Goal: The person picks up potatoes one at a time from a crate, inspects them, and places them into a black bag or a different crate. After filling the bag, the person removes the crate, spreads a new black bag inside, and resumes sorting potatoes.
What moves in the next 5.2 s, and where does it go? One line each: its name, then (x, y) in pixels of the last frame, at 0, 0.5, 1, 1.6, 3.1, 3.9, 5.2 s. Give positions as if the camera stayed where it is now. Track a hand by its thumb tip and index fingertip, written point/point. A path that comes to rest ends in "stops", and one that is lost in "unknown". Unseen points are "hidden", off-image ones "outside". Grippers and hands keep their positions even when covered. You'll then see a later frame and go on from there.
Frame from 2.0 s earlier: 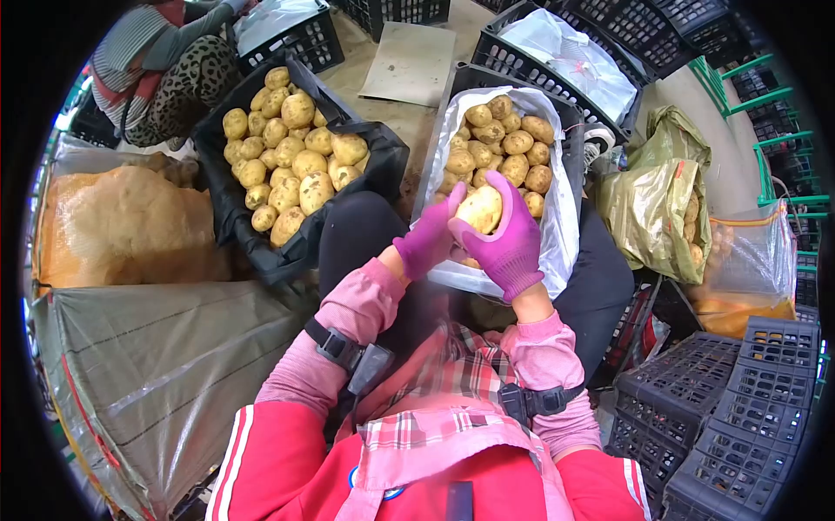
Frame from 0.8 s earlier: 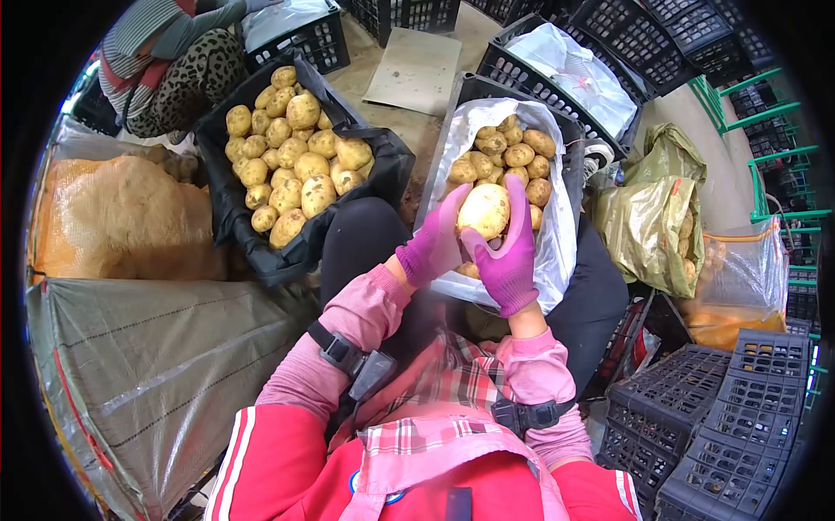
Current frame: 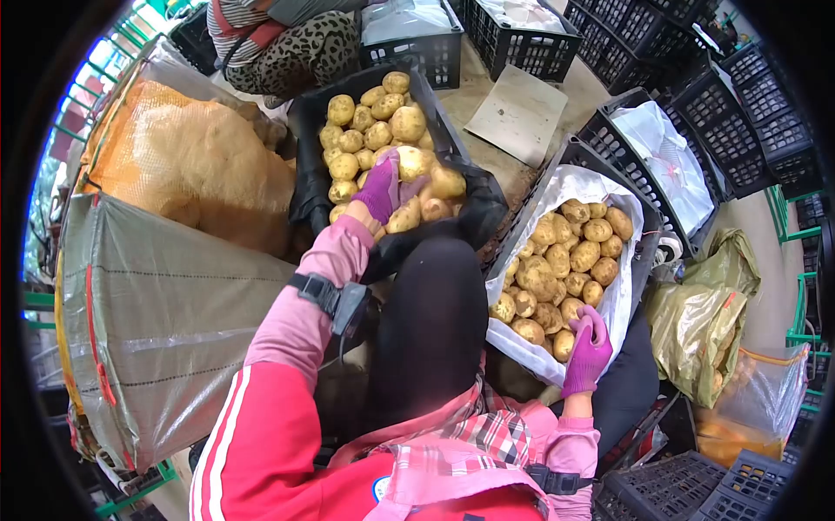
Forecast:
pale yellow oval potato: (412, 163) (427, 146) stops
large round yellow potato: hidden hidden hidden hidden (577, 282) (419, 173) (415, 172)
left hand: (404, 153)/(409, 149) (420, 138)/(415, 130) (464, 131)/(465, 132) (554, 232)/(554, 227) (578, 270)/(584, 253) (421, 184)/(427, 154) (572, 273)/(578, 292)
right hand: (586, 318)/(586, 308) (581, 325)/(582, 318) (565, 327)/(569, 318) (539, 232)/(557, 219) (589, 305)/(605, 280) (591, 330)/(594, 312) (579, 309)/(595, 272)

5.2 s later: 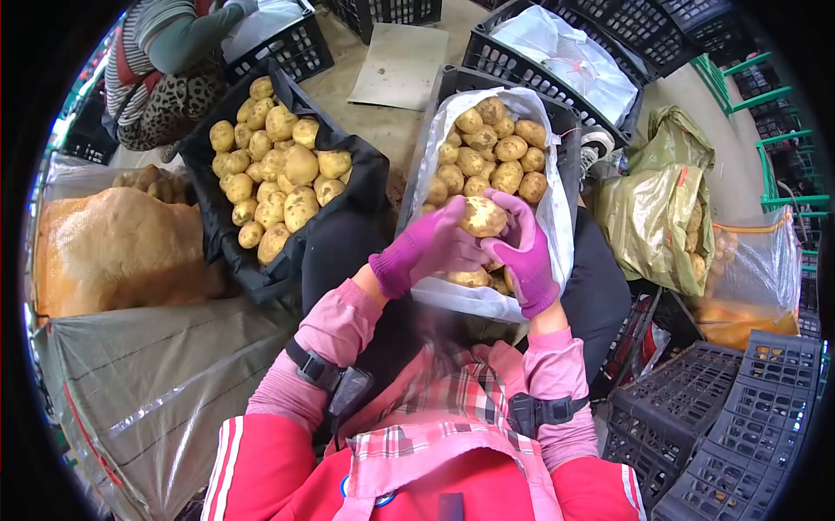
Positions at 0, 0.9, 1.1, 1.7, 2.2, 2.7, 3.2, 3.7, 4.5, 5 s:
blemished yellow potato: (481, 216) (478, 232) (476, 230) (339, 289) hidden hidden hidden hidden hidden hidden
large speckled oval potato: hidden hidden hidden hidden hidden (513, 237) (506, 225) (494, 248) (480, 246) (472, 253)
left hand: (464, 204)/(486, 220) (486, 250)/(477, 206) (480, 254)/(465, 214) (312, 301)/(337, 251) (89, 358)/(93, 294) (451, 209)/(435, 190) (463, 216)/(455, 203) (473, 226)/(472, 208) (463, 232)/(461, 199) (453, 225)/(481, 218)
right hand: (486, 239)/(497, 193) (496, 234)/(495, 211) (496, 235)/(494, 212) (481, 256)/(469, 236) (531, 280)/(526, 261) (508, 248)/(519, 226) (516, 230)/(512, 201) (497, 277)/(520, 220) (462, 278)/(509, 222) (500, 249)/(504, 223)

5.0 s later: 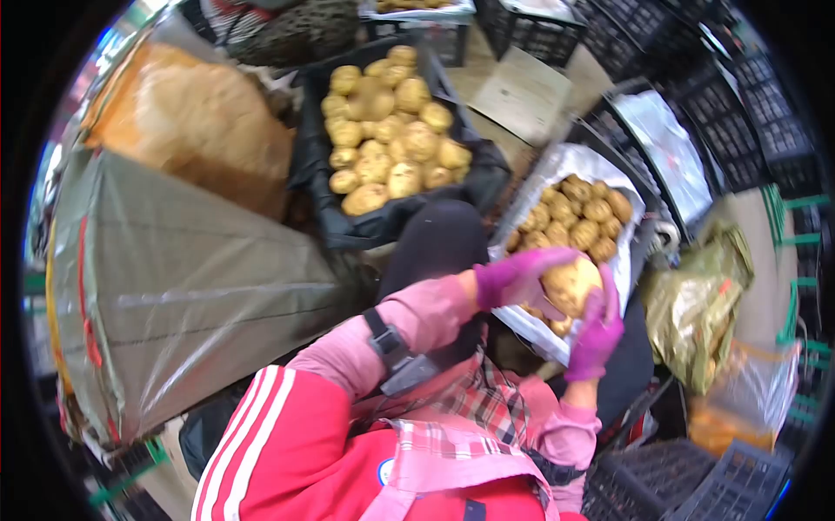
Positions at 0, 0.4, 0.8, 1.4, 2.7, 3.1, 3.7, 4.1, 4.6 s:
large speckled oval potato: (571, 283) (460, 151) hidden hidden (371, 136) stops
small yellow potato: hidden hidden hidden hidden (579, 275) (568, 275) (554, 303) (411, 371) hidden
left hand: (568, 254)/(584, 258) (439, 137)/(450, 125) (389, 130)/(371, 109) (397, 114)/(373, 104) (574, 275)/(577, 249) (564, 270)/(571, 258) (541, 323)/(566, 282) (444, 397)/(387, 315) unknown
right hand: (597, 288)/(601, 269) (543, 294)/(550, 282) (533, 295)/(539, 286) (528, 294)/(543, 271) (608, 289)/(592, 269) (561, 284)/(586, 264) (549, 316)/(573, 288) (525, 307)/(538, 286) (515, 318)/(522, 309)

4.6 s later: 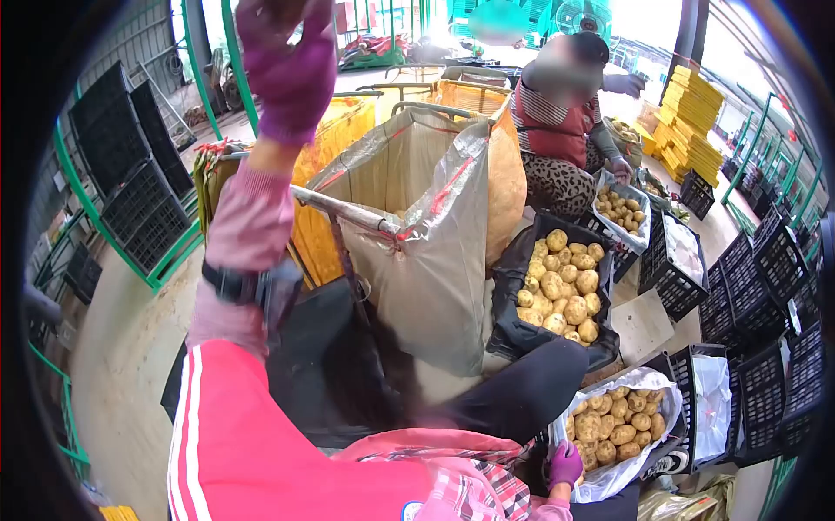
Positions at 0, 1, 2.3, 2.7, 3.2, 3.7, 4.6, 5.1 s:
left hand: outside (626, 406)/(627, 402) (623, 426)/(624, 423) (612, 441)/(625, 433) (604, 437)/(632, 421) (621, 431)/(635, 414) (625, 420)/(632, 410) (628, 416)/(636, 405)
right hand: (562, 443)/(566, 444) (563, 452)/(571, 447) (622, 433)/(623, 429) (625, 444)/(622, 439) (613, 439)/(624, 431) (625, 433)/(629, 426) (616, 428)/(632, 426) (622, 437)/(638, 428)

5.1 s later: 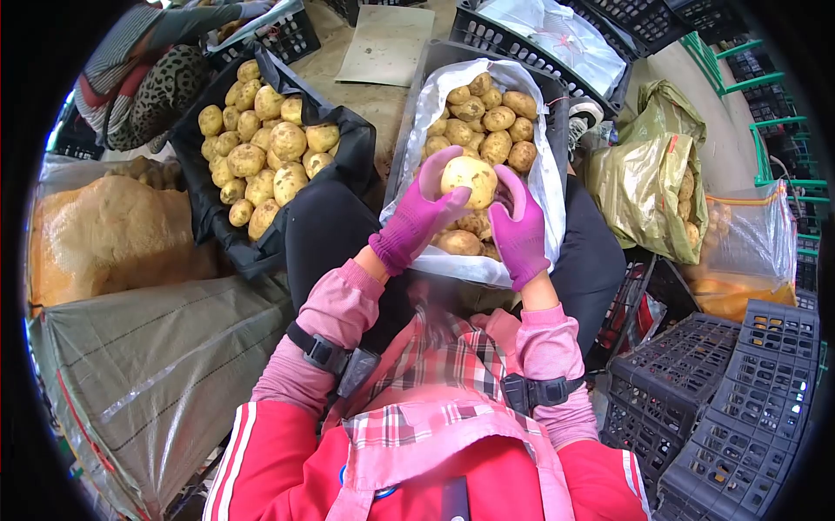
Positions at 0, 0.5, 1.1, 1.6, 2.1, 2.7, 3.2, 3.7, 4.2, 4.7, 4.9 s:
smooth yellow potato: (468, 182) (472, 191) (468, 194) (472, 205) (469, 205) (464, 204) (455, 201) (467, 197) (416, 207) hidden hidden
left hand: (465, 191)/(462, 155) (470, 190)/(466, 166) (460, 191)/(467, 165) (465, 190)/(475, 175) (461, 190)/(471, 171) (465, 224)/(467, 163) (438, 187)/(450, 163) (469, 223)/(465, 162) (428, 226)/(400, 166) unknown
right hand: (493, 203)/(502, 167) (471, 213)/(493, 175) (481, 207)/(489, 178) (474, 214)/(486, 177) (485, 200)/(490, 179) (488, 200)/(486, 179) (474, 196)/(473, 179) (488, 203)/(494, 170) (507, 209)/(499, 191) (500, 241)/(493, 218) (507, 259)/(504, 235)

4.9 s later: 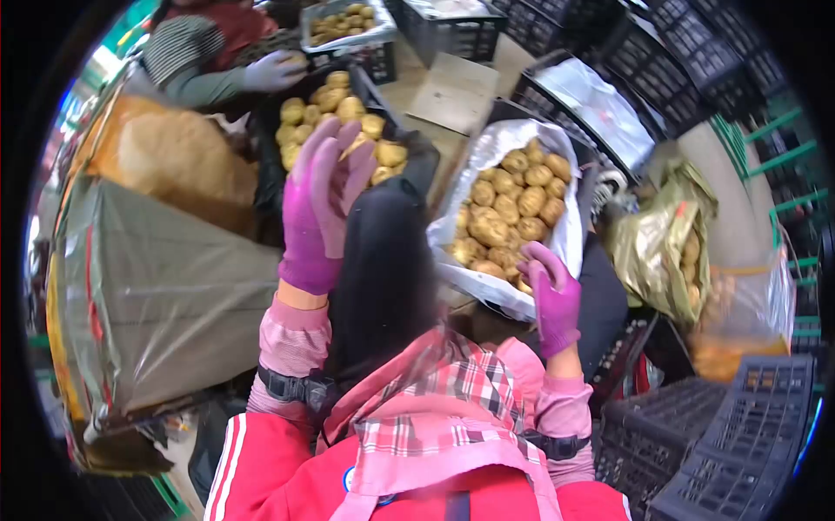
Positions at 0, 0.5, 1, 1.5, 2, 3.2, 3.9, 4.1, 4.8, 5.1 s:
large oblong yellow potato: hidden (526, 197) (503, 166) (477, 180) (494, 184) (331, 123) (326, 133) stops
left hand: (325, 145)/(340, 121) (492, 221)/(490, 202) (477, 192)/(467, 186) (450, 163)/(488, 179) (473, 173)/(486, 177) (341, 118)/(317, 116) (334, 133)/(326, 120) (305, 159)/(291, 144) (326, 314)/(318, 294) (315, 407)/(299, 394)
right hand: (521, 266)/(521, 248) (516, 197)/(531, 181) (498, 168)/(507, 154) (486, 173)/(496, 159) (480, 187)/(514, 158) (468, 247)/(473, 238) (464, 246)/(465, 238) (466, 247)/(467, 238) (460, 252)/(460, 244) (456, 257)/(455, 250)

